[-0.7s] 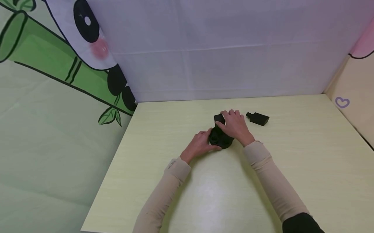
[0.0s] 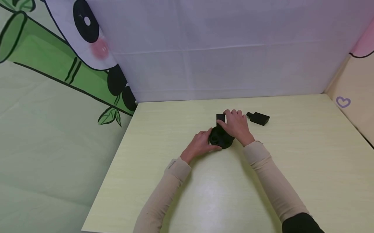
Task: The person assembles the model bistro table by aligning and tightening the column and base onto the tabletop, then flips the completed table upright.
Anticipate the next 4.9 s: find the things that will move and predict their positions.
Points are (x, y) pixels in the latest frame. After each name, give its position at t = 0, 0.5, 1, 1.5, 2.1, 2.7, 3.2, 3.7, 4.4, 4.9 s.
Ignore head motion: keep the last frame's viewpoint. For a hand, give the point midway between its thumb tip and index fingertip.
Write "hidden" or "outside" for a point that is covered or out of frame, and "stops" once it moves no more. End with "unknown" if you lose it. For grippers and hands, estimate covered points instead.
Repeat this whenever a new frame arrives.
round black tabletop: (221, 138) (220, 140) (220, 139) (220, 140) (220, 139) (219, 145) stops
black table leg: (258, 118) (258, 118) (257, 120) (258, 121) (251, 113) (217, 133) (215, 138) stops
right hand: (216, 117) (216, 117) (252, 116) (258, 124) (251, 114) (214, 130) (211, 135) (208, 132) (211, 138) (211, 136)

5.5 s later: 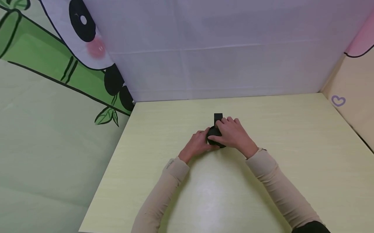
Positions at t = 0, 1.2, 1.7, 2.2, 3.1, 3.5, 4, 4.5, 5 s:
right hand: (210, 134) (205, 132) (206, 130) (207, 131) (207, 128) (211, 126) (210, 126) (214, 131) (213, 132)

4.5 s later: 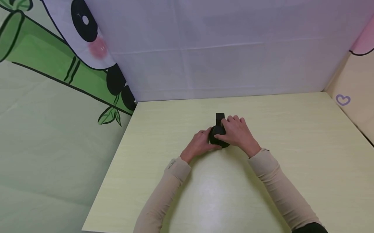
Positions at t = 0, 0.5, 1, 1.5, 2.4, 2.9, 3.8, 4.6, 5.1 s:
right hand: (215, 132) (215, 133) (211, 133) (211, 133) (207, 132) (208, 131) (207, 131) (237, 124) (225, 139)

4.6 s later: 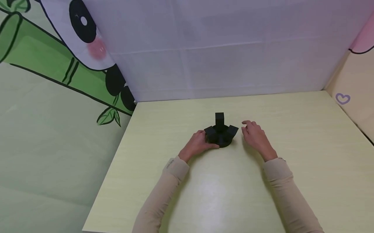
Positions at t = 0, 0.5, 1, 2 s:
black table leg: (211, 133) (211, 133) (211, 133) (211, 118)
black table leg: (231, 132) (231, 132) (231, 132) (235, 121)
left hand: (209, 140) (209, 140) (211, 140) (204, 129)
right hand: (236, 125) (224, 140) (223, 139) (224, 133)

